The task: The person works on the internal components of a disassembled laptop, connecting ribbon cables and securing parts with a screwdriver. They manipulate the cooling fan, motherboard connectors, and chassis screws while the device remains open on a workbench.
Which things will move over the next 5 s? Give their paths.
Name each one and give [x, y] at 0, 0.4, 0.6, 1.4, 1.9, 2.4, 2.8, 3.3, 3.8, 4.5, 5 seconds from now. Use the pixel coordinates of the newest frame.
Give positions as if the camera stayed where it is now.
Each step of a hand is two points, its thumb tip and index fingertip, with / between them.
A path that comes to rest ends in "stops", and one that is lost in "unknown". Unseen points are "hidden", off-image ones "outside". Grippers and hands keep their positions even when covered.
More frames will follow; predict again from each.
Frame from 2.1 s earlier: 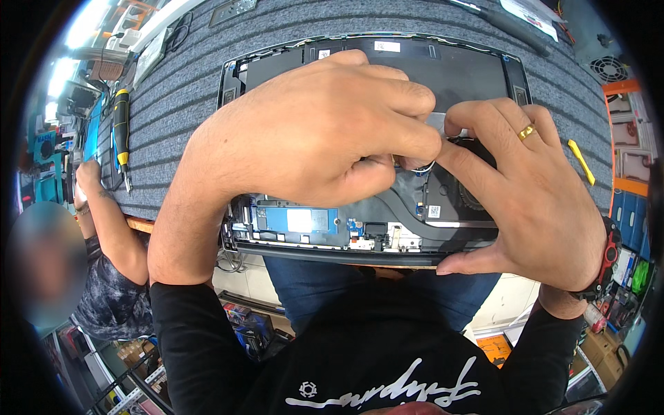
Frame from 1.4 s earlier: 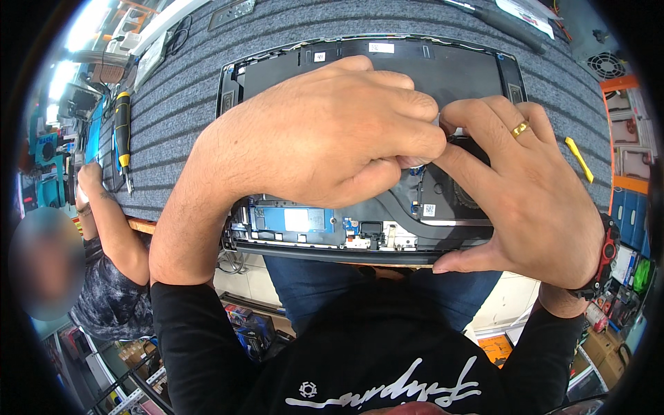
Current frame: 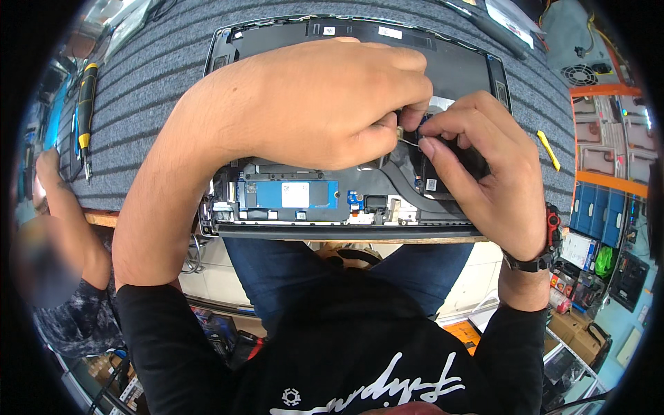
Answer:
thin black and white antenna cable: [415, 142] [410, 140] [405, 137] [432, 132] [433, 131] [431, 134] [431, 133] [427, 138] [407, 148] [428, 133] [426, 121]
left hand: [377, 119]/[396, 112] [377, 117]/[392, 110] [378, 113]/[394, 108] [371, 116]/[390, 107] [371, 118]/[389, 111] [372, 118]/[388, 108] [375, 117]/[388, 108] [381, 138]/[385, 113] [379, 141]/[397, 108] [382, 142]/[412, 99] [410, 152]/[411, 98]
right hand: [434, 146]/[435, 132] [427, 141]/[429, 127] [425, 138]/[428, 125] [425, 139]/[429, 126] [424, 141]/[430, 128] [422, 145]/[428, 129] [423, 148]/[429, 130] [422, 194]/[433, 134] [427, 160]/[422, 139] [445, 144]/[445, 125] [447, 115]/[443, 106]

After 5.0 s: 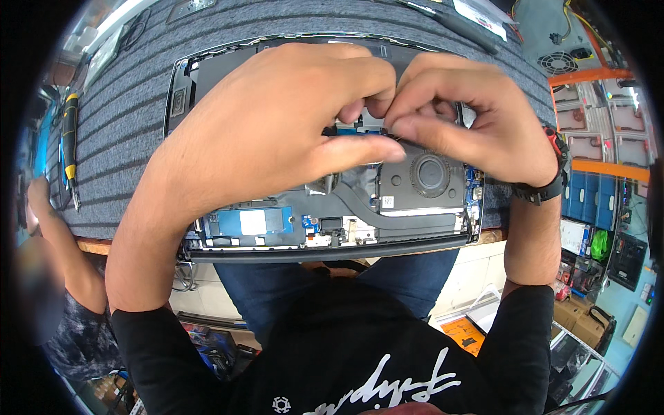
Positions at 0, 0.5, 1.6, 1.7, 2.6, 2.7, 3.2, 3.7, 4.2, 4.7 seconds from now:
thin black and white antenna cable: [388, 133] [417, 130] [421, 129] [421, 129] [430, 130] [429, 129] [413, 125] [411, 125] [420, 124] [425, 119]
left hand: [373, 166]/[369, 111] [356, 155]/[352, 136] [370, 129]/[376, 111] [371, 120]/[377, 105] [399, 116]/[398, 97] [391, 120]/[393, 101] [384, 117]/[386, 95] [386, 121]/[385, 98] [390, 118]/[391, 101] [396, 108]/[395, 89]
right hand: [410, 124]/[406, 115] [438, 94]/[430, 80] [435, 95]/[424, 85] [435, 95]/[424, 84] [449, 110]/[450, 101] [449, 124]/[450, 113] [432, 144]/[444, 138] [427, 133]/[437, 125] [433, 123]/[442, 107] [439, 119]/[447, 106]

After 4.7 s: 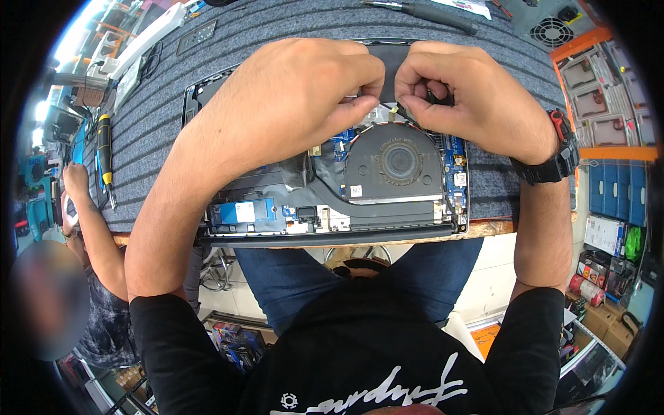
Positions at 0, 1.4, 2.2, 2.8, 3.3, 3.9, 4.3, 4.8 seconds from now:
left hand: [363, 104]/[360, 88] [368, 109]/[369, 94] [371, 110]/[368, 99] [374, 114]/[372, 100] [369, 118]/[368, 108] [373, 109]/[362, 110] [372, 111]/[367, 111] [374, 113]/[375, 97]
right hand: [413, 108]/[419, 94] [414, 115]/[412, 100] [410, 114]/[404, 102] [412, 110]/[410, 95] stops

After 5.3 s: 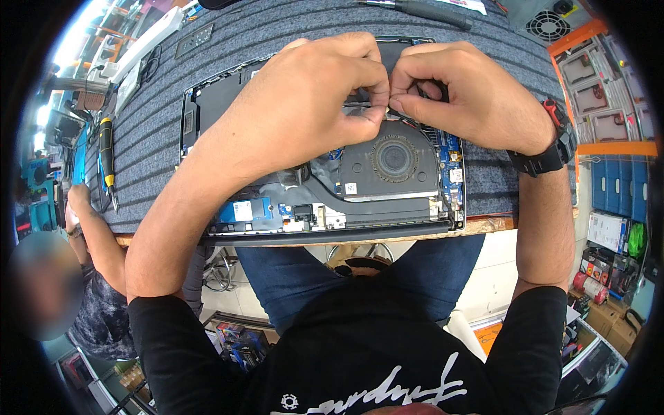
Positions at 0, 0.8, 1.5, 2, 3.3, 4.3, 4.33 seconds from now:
left hand: [365, 109]/[367, 96] [369, 101]/[363, 87] [370, 105]/[373, 89] [363, 99]/[374, 84] [376, 106]/[387, 91] [369, 107]/[368, 92] [370, 105]/[368, 90]

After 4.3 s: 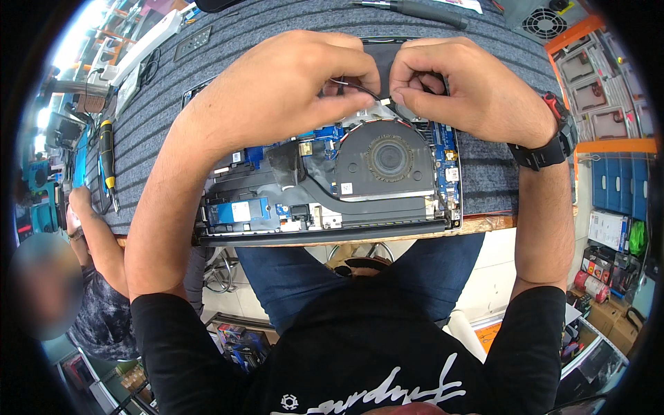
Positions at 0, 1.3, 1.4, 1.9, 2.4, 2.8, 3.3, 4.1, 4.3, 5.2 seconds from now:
thin black and white antenna cable: [386, 102] [410, 96] [404, 101] [394, 100] [417, 94] [416, 99] [452, 102] [434, 101] [437, 104] [411, 112]
left hand: [364, 98]/[362, 84] [362, 59]/outside [322, 30]/outside [381, 246]/[406, 215] [386, 230]/[405, 199] stops
right hand: [402, 96]/[412, 92] [420, 115]/[426, 100] [420, 116]/[425, 103] [417, 116]/[429, 103] [428, 127]/[444, 110] [430, 130]/[442, 115] [450, 136]/[462, 121] [453, 146]/[455, 134] [457, 151]/[457, 137] [447, 157]/[452, 142]

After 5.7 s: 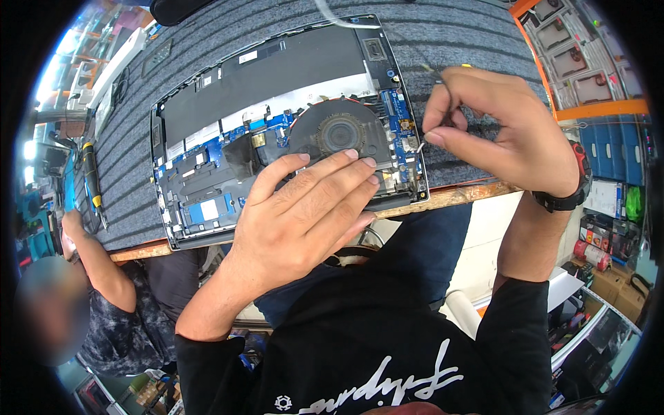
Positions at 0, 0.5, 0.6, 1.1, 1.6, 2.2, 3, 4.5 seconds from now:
thin black and white antenna cable: [431, 71] [500, 127] [503, 129] [469, 82] [406, 52] stops
left hand: [355, 215]/[369, 183] [321, 274]/[309, 235] [260, 284]/[235, 241] [201, 241]/[142, 198] [221, 220]/[148, 175] [161, 181]/[154, 156] [167, 174]/[164, 154] [167, 184]/[164, 164]
right hand: [436, 137]/[444, 124] [463, 142]/[455, 128] [465, 138]/[457, 131] [465, 103]/[463, 69] [490, 77]/[496, 48] [511, 74]/[513, 57] [540, 75]/[544, 64] [223, 177]/[197, 177]

